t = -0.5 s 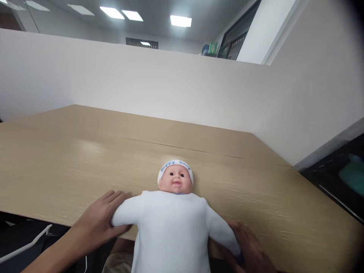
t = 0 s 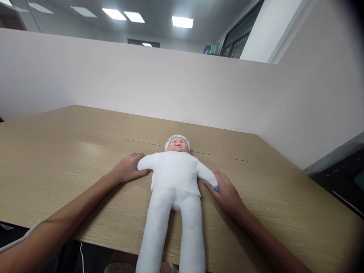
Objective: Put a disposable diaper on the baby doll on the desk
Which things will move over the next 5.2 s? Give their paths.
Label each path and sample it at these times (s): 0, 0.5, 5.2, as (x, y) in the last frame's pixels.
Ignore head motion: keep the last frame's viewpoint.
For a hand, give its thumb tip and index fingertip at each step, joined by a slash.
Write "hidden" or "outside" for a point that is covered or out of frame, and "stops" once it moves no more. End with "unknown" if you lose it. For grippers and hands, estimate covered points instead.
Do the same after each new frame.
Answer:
baby doll in white outfit: (175, 184) (174, 152) (175, 146)
left hand: (150, 169)/(145, 163) (155, 144)/(150, 139) unknown
right hand: (204, 180)/(206, 176) (193, 149)/(196, 147) (173, 245)/(168, 218)

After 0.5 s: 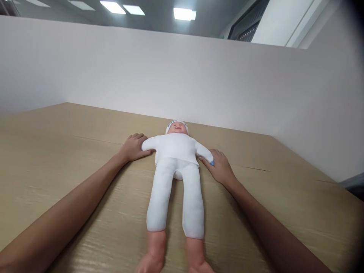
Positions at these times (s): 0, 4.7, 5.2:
right hand: (201, 156)/(204, 153) outside outside/(140, 262)

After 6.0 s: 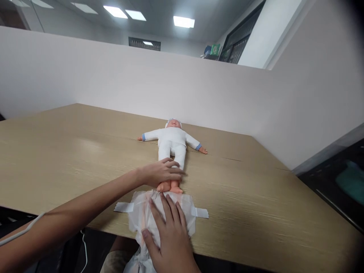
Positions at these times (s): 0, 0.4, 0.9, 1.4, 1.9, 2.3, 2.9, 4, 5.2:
baby doll in white outfit: (172, 144) (170, 139) (173, 133) (172, 131) (172, 138) (173, 142) (171, 142) (171, 155) (171, 155)
white disposable diaper with orange print: (156, 246) (163, 220) (165, 181) (165, 167) (167, 166) (167, 166) (167, 166) (171, 143) (169, 156)
left hand: (166, 182)/(180, 182) (179, 164)/(190, 161) (179, 143)/(188, 133) (180, 143)/(186, 134) (180, 165)/(188, 157) (153, 168)/(160, 164) (146, 171)/(159, 167) (168, 129)/(165, 135) (162, 140)/(161, 149)
right hand: (146, 231)/(149, 200) (153, 202)/(154, 182) (158, 161)/(161, 151) (168, 154)/(166, 150) (182, 168)/(188, 149) (193, 175)/(182, 166) (193, 174)/(181, 170) (183, 134)/(182, 141) (183, 160)/(178, 149)

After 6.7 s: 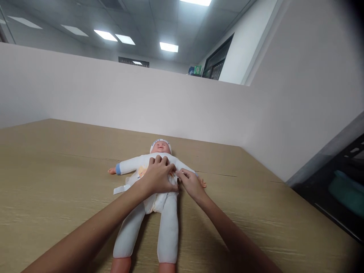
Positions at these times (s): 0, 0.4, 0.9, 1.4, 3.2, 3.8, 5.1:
white disposable diaper with orange print: (156, 193) (156, 192) (156, 192) (155, 185) (151, 186) (156, 186) (158, 184)
left hand: (178, 187)/(174, 172) (177, 186)/(175, 165) (173, 178)/(171, 165) (133, 173)/(136, 173) (142, 163)/(135, 169) (143, 168)/(143, 166) (156, 203)/(143, 203)
right hand: (177, 171)/(182, 179) (174, 175)/(174, 173) (174, 189)/(169, 172) (177, 179)/(171, 163) (144, 169)/(148, 169) (149, 165)/(155, 171) (163, 205)/(166, 212)

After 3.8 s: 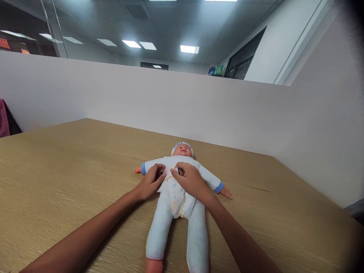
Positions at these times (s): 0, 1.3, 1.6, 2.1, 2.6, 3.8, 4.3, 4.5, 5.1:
left hand: (167, 171)/(165, 168) (180, 209)/(167, 207) (178, 211)/(170, 211) (175, 210)/(167, 206) (171, 211)/(163, 196) (170, 200)/(174, 194) (168, 194)/(172, 194) (167, 193)/(171, 194) (166, 194)/(164, 199)
right hand: (173, 168)/(179, 175) (187, 213)/(190, 220) (186, 217)/(185, 217) (188, 214)/(195, 206) (191, 213)/(193, 215) (183, 215)/(182, 212) (185, 210)/(187, 213) (186, 209)/(189, 212) (190, 209)/(193, 211)

